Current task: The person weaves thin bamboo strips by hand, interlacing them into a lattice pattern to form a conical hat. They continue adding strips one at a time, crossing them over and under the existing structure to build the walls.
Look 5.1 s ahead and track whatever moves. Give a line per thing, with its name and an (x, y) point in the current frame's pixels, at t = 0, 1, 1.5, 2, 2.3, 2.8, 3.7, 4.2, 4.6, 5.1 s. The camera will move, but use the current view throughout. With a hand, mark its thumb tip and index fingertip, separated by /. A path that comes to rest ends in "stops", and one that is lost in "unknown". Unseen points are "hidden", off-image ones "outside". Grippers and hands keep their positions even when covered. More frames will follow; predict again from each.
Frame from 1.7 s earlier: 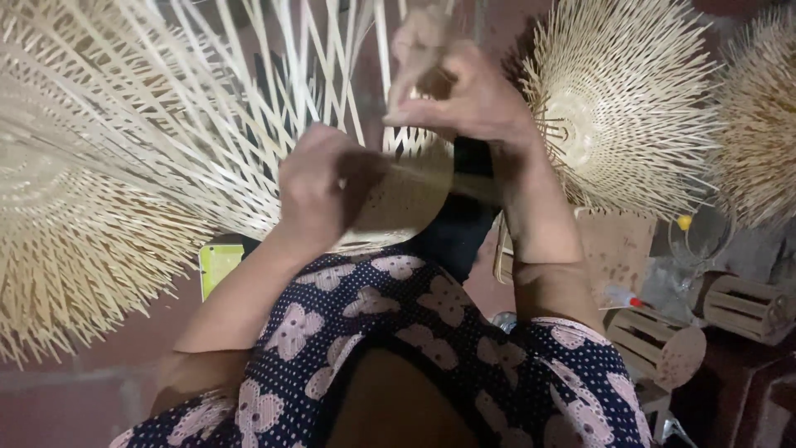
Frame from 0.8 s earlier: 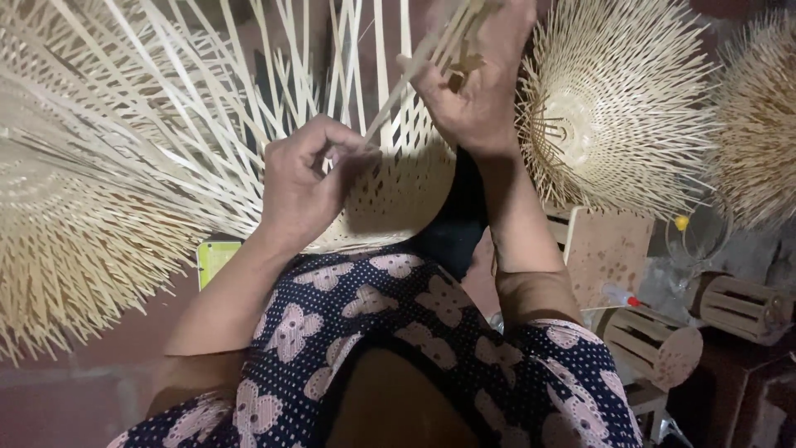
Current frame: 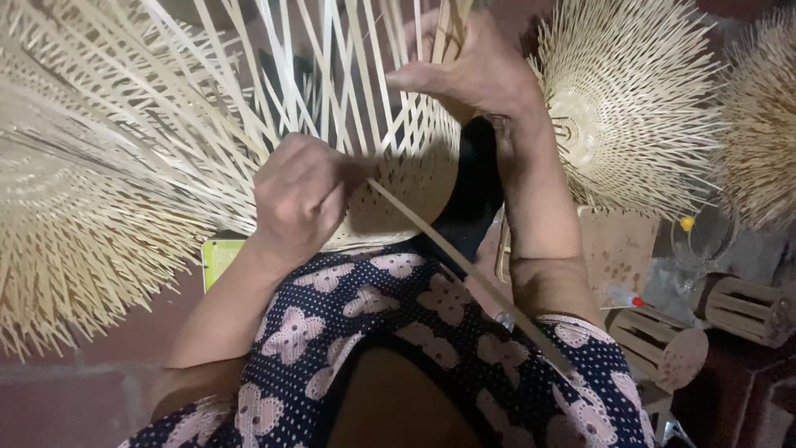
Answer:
left hand: (352, 154)/(354, 175) (372, 161)/(365, 167) (362, 155)/(354, 153) (322, 128)/(315, 95) (345, 140)/(338, 123) (369, 142)/(369, 147) (357, 145)/(346, 147) (351, 144)/(340, 155) (375, 130)/(371, 131) (373, 148)/(383, 132)
right hand: (398, 79)/(404, 59) (375, 133)/(383, 110) (391, 74)/(402, 66) (413, 59)/(416, 66) (420, 50)/(423, 66) (418, 55)/(417, 24) (386, 114)/(390, 93) (382, 72)/(388, 73) (415, 66)/(412, 45) (410, 76)/(415, 51)

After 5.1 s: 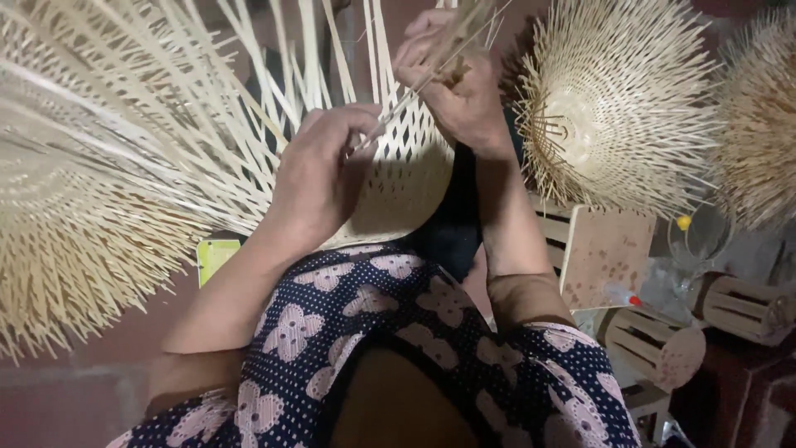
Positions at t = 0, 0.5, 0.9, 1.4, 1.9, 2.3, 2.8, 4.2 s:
partly woven bamboo hat with long loose strips: (369, 167) (356, 168) (357, 168) (363, 169) (358, 171) (359, 169) (357, 171) (348, 165)
left hand: (365, 146)/(374, 129) (320, 129)/(293, 78) (349, 154)/(341, 150) (358, 153)/(357, 163) (343, 176)/(357, 167) (361, 159)/(352, 156) (352, 155)/(349, 164) (339, 151)/(320, 141)
right hand: (402, 72)/(406, 47) (409, 64)/(411, 73) (405, 62)/(408, 68) (377, 106)/(383, 72) (386, 123)/(374, 93) (374, 148)/(374, 109) (357, 135)/(356, 107) (362, 103)/(358, 88)

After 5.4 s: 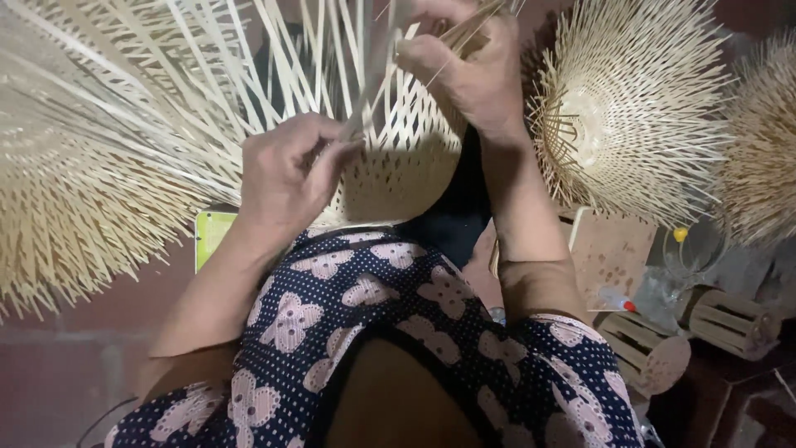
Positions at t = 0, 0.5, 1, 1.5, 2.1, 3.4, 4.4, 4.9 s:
left hand: (350, 134)/(352, 139) (384, 107)/(383, 112) (383, 129)/(380, 106) (383, 136)/(379, 143) (386, 131)/(382, 138) (363, 125)/(377, 122) (349, 119)/(363, 112) (360, 135)/(367, 147)
right hand: (404, 50)/(394, 26) (418, 10)/(418, 2) (411, 55)/(411, 44) (383, 82)/(401, 32) (387, 145)/(368, 101) (389, 65)/(412, 46) (400, 40)/outside (408, 64)/outside

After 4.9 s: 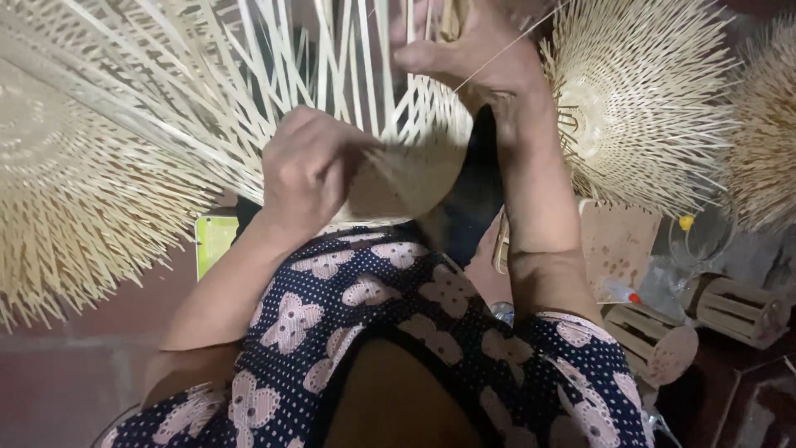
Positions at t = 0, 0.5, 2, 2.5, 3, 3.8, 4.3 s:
left hand: (359, 134)/(367, 146) (351, 126)/(336, 112) (360, 131)/(348, 126) (358, 130)/(347, 134) (313, 110)/(302, 79) (345, 97)/(335, 60) (381, 123)/(380, 135)
right hand: (408, 62)/outside (376, 36)/(392, 8) (387, 120)/(378, 95) (387, 45)/(413, 55) (400, 49)/(411, 15) (430, 21)/outside (419, 74)/(410, 22)

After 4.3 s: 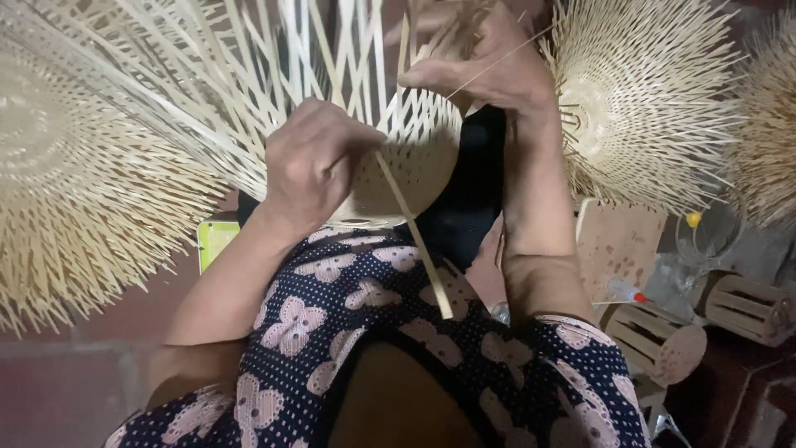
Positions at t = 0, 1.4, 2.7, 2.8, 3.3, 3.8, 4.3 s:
left hand: (375, 128)/(375, 140) (349, 147)/(358, 158) (344, 145)/(331, 130) (341, 143)/(333, 147) (362, 135)/(362, 144) (367, 150)/(364, 152) (364, 146)/(360, 148)
right hand: (411, 79)/(401, 28) (370, 83)/(380, 70) (378, 86)/(383, 87) (369, 88)/(376, 67) (361, 92)/outside (359, 138)/(353, 115) (376, 126)/(385, 115)

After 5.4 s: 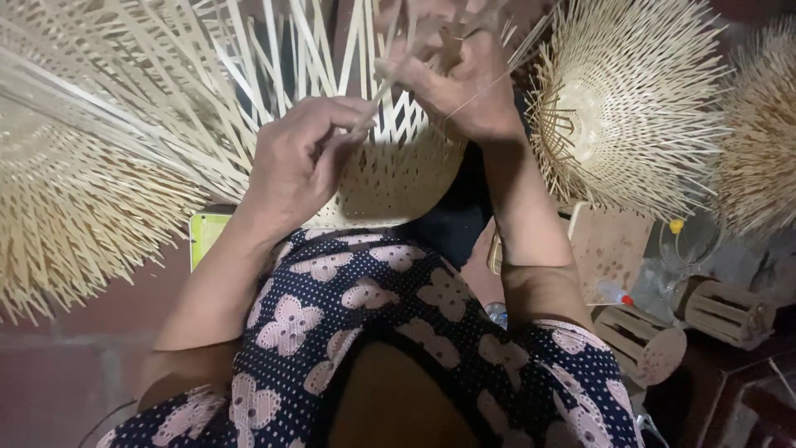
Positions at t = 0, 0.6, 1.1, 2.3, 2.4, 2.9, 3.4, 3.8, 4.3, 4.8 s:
left hand: (354, 124)/(367, 128) (349, 128)/(366, 132) (334, 139)/(340, 118) (354, 141)/(352, 110) (354, 138)/(348, 106) (357, 101)/(347, 104) (389, 150)/(375, 147) (375, 127)/(367, 123) (337, 136)/(350, 136) (308, 106)/(280, 51)
right hand: (387, 65)/(387, 63) (378, 75)/(407, 76) (377, 59)/(402, 72) (375, 68)/(390, 59) (376, 68)/(388, 57) (379, 62)/(392, 69) (375, 115)/(370, 89) (384, 110)/(381, 87) (378, 66)/(407, 75) (407, 60)/(415, 65)

